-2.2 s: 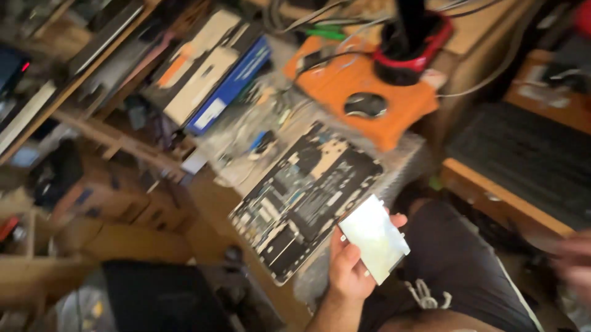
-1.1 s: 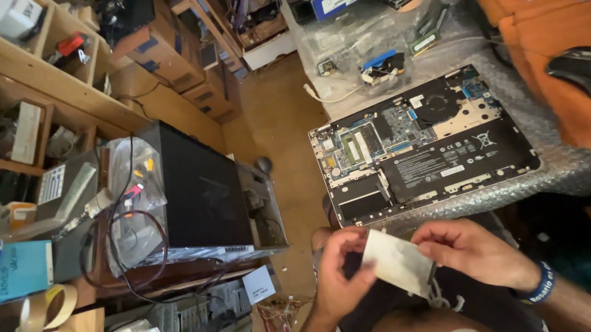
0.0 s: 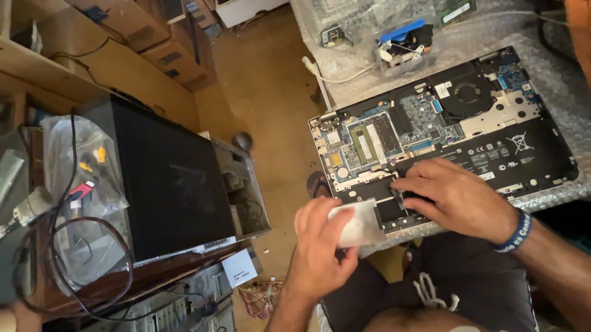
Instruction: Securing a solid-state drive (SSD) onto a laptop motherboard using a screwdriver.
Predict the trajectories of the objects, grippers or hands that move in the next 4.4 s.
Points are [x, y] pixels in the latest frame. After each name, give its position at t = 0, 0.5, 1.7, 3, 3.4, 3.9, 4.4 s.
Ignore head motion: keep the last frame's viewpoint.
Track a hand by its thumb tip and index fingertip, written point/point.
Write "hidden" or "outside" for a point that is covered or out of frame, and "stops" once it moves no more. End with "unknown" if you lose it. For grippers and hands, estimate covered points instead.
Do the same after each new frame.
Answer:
silver SSD in metal caddy: [356, 224] [362, 205] [376, 197] [367, 218] [365, 196] [371, 195] [372, 195]
left hand: [354, 245]/[350, 212] [365, 228]/[353, 187] [376, 221]/[371, 177] [373, 236]/[368, 191] [354, 217]/[361, 175] [360, 215]/[372, 173] [363, 216]/[370, 173]
right hand: [405, 205]/[393, 186] [396, 190]/[397, 188] [404, 211]/[401, 184] [410, 195]/[404, 191] [397, 187]/[397, 183] [402, 183]/[402, 183] [401, 179]/[401, 183]

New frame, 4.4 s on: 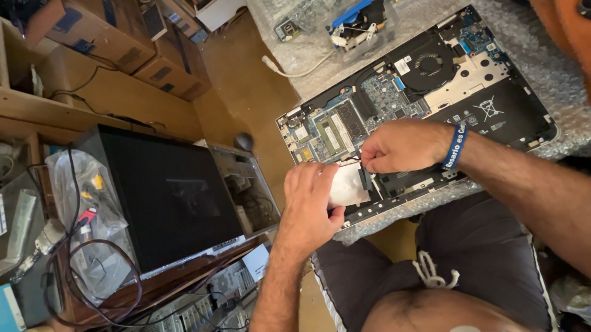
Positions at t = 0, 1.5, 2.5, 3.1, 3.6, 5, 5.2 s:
left hand: [340, 208]/[338, 165] [348, 209]/[340, 165] [349, 210]/[343, 166] [351, 213]/[346, 168] stops
right hand: [370, 167]/[373, 170] [385, 190]/[375, 158] [380, 189]/[372, 162] [381, 189]/[374, 161] stops

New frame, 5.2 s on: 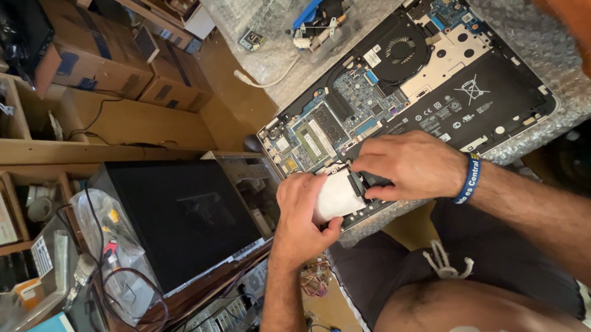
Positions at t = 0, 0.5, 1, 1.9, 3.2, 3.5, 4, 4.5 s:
left hand: [340, 220]/[326, 175] [341, 220]/[327, 176] [344, 217]/[329, 178] [345, 214]/[326, 174] [352, 213]/[327, 177] stops

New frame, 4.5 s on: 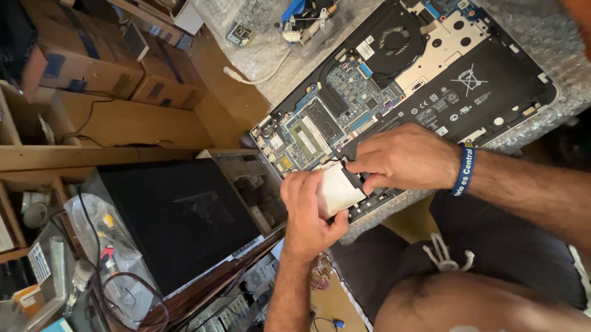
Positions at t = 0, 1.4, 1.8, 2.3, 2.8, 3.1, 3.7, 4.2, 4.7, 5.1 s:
silver SSD in metal caddy: [337, 191] [335, 190] [334, 191] [334, 193] [331, 192] [330, 193] [328, 194] [321, 199] stops
left hand: [347, 210]/[322, 175] [343, 208]/[318, 173] [342, 210]/[319, 173] [343, 211]/[319, 174] [343, 212]/[318, 175] [341, 212]/[316, 175] [335, 213]/[316, 180] [329, 219]/[310, 183] [310, 231]/[292, 202] [310, 232]/[289, 206]
right hand: [363, 194]/[355, 169] [364, 177]/[370, 181] [365, 177]/[371, 182] [362, 179]/[366, 184] [353, 172]/[352, 178] [353, 173]/[350, 177] [366, 191]/[359, 187] [372, 200]/[360, 186] [365, 206]/[328, 180] [365, 209]/[331, 179]

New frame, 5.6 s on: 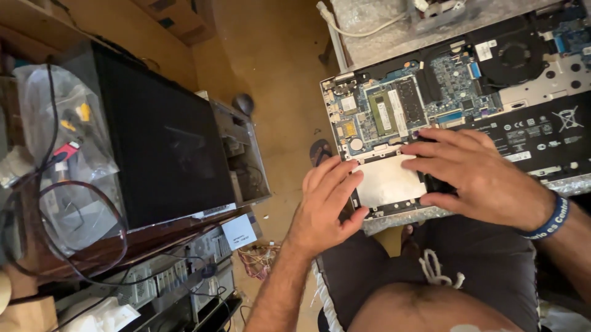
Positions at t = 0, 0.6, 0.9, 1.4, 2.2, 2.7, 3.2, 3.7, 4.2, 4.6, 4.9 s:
left hand: [365, 205]/[360, 176] [366, 207]/[367, 187] [373, 217]/[372, 201] [385, 201]/[391, 191] [376, 222]/[366, 190] [376, 218]/[370, 193] [371, 216]/[363, 201] [370, 218]/[361, 202] [406, 212]/[410, 185] [412, 213]/[419, 181] [413, 214]/[421, 177]
right hand: [426, 205]/[403, 164] [421, 200]/[400, 169] [417, 199]/[404, 172] [422, 200]/[413, 178] [414, 216]/[402, 188] [425, 198]/[414, 192] [405, 204]/[391, 200] [389, 209]/[375, 201] [443, 215]/[439, 192] [430, 213]/[432, 194] [435, 212]/[433, 194]

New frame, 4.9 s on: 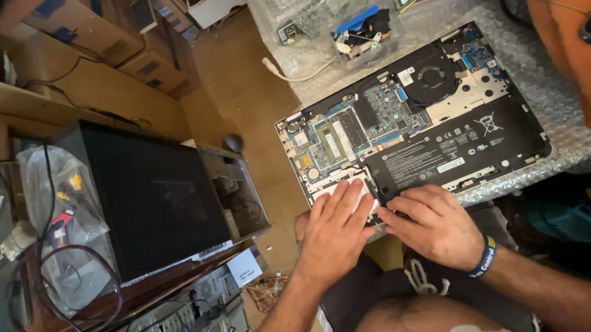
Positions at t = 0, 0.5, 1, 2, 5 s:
left hand: [372, 231]/[369, 198] [371, 213]/[367, 199] [373, 213]/[374, 196] [371, 248]/[353, 213] outside
right hand: [388, 228]/[380, 212] [410, 226]/[400, 220] [416, 226]/[399, 221] [404, 228]/[399, 214] unknown

